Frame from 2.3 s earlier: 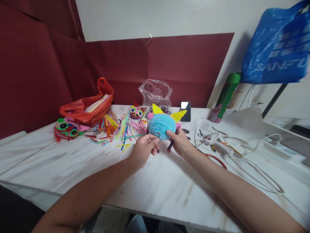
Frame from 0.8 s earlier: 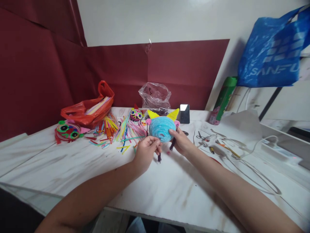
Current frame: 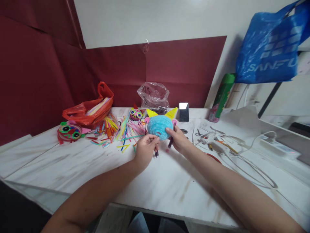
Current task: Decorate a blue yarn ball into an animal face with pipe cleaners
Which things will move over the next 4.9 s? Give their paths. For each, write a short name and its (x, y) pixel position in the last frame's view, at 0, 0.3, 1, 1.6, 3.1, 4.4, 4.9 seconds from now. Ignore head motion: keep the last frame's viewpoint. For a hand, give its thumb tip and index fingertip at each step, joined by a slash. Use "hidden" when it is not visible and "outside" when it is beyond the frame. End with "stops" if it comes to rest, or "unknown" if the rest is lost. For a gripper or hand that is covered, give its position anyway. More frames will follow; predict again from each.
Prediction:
left hand: (160, 138)/(157, 141) (159, 139)/(157, 141) (160, 138)/(157, 141) (159, 138)/(156, 142) (157, 138)/(155, 142) (157, 137)/(154, 142) (154, 134)/(151, 140)
right hand: (164, 128)/(165, 124) (164, 129)/(165, 125) (164, 129)/(164, 126) (164, 130)/(164, 126) (163, 130)/(165, 126) (162, 133)/(164, 127) (160, 133)/(162, 128)

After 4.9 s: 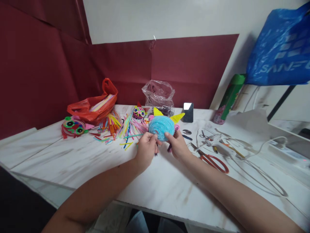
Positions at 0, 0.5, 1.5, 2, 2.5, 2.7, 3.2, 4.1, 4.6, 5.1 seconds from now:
blue yarn ball head with yellow horns: (162, 128) (165, 124) (165, 134) (167, 131) stops
dark purple tassel: (156, 153) (156, 154) (155, 150) (158, 155) (155, 152) (151, 160) (154, 163) hidden hidden hidden
white hot glue gun: (221, 149) (221, 149) (221, 149) (221, 149) (221, 149) (221, 149) (218, 144) (191, 148) (191, 150) (190, 150)
left hand: (159, 133)/(156, 139) (157, 132)/(158, 136) (158, 137)/(156, 133) (163, 141)/(162, 135) (161, 143)/(159, 146) (163, 143)/(159, 145) (165, 145)/(161, 146) (159, 141)/(158, 142) stops
right hand: (165, 132)/(167, 127) (171, 128)/(171, 125) (170, 132)/(174, 128) (163, 139)/(164, 142) (162, 138)/(164, 143) (181, 127)/(180, 127) (216, 147)/(219, 146) (191, 156)/(185, 159) (190, 161)/(184, 162) (189, 159)/(184, 160)

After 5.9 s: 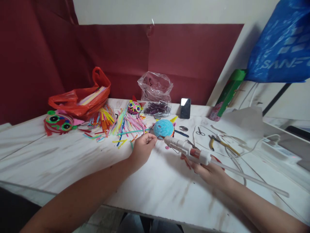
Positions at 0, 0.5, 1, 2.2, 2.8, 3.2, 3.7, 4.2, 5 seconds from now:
blue yarn ball head with yellow horns: (164, 129) (164, 129) (164, 129) (164, 129) (165, 128) (171, 114) (169, 119) (167, 119) (165, 119)
dark purple tassel: hidden hidden hidden (143, 154) (150, 145) (158, 145) (159, 150) (158, 147) (156, 147)
white hot glue gun: (189, 151) (188, 153) (190, 152) (205, 142) (208, 137) stops
left hand: (156, 139)/(156, 142) (156, 140)/(156, 142) (156, 140)/(156, 142) (153, 135)/(151, 137) (159, 130)/(156, 132) (159, 129)/(158, 130) (164, 134)/(161, 134) (164, 132)/(159, 133) (161, 131)/(158, 133)
right hand: (187, 160)/(182, 160) (187, 162)/(185, 163) (187, 161)/(184, 160) (208, 140)/(210, 138) (166, 130)/(166, 125) (176, 125)/(177, 110) (176, 130)/(175, 113) (173, 130)/(173, 114) (170, 130)/(171, 114)

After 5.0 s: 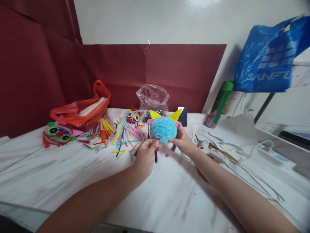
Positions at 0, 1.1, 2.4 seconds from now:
blue yarn ball head with yellow horns: (163, 129) (161, 131) (158, 138)
left hand: (160, 141)/(158, 143) (158, 140)/(155, 144) (155, 143)/(149, 138)
right hand: (169, 140)/(169, 124) (166, 141)/(168, 124) (162, 145)/(163, 135)

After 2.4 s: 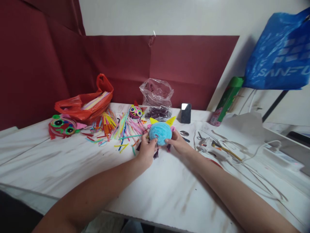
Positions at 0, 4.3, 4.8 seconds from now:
blue yarn ball head with yellow horns: (160, 133) (167, 121) (162, 125)
dark purple tassel: (156, 153) (163, 144) (158, 145)
left hand: (157, 138)/(151, 133) (160, 132)/(153, 127) (155, 131)/(155, 124)
right hand: (164, 140)/(165, 130) (173, 123)/(171, 118) (168, 130)/(169, 119)

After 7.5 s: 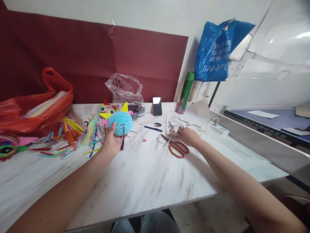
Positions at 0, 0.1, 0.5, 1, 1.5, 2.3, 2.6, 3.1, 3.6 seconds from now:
blue yarn ball head with yellow horns: hidden (122, 125) (119, 128) (115, 129) (119, 131) stops
dark purple tassel: hidden (125, 144) (121, 150) (116, 154) (130, 153) stops
white hot glue gun: (175, 131) (175, 130) (175, 125) (143, 140) (140, 145) stops
right hand: (179, 136)/(179, 137) (178, 136)/(179, 134) (180, 131)/(180, 129) (148, 148)/(145, 148) (147, 153)/(145, 156) (146, 154)/(146, 158) stops

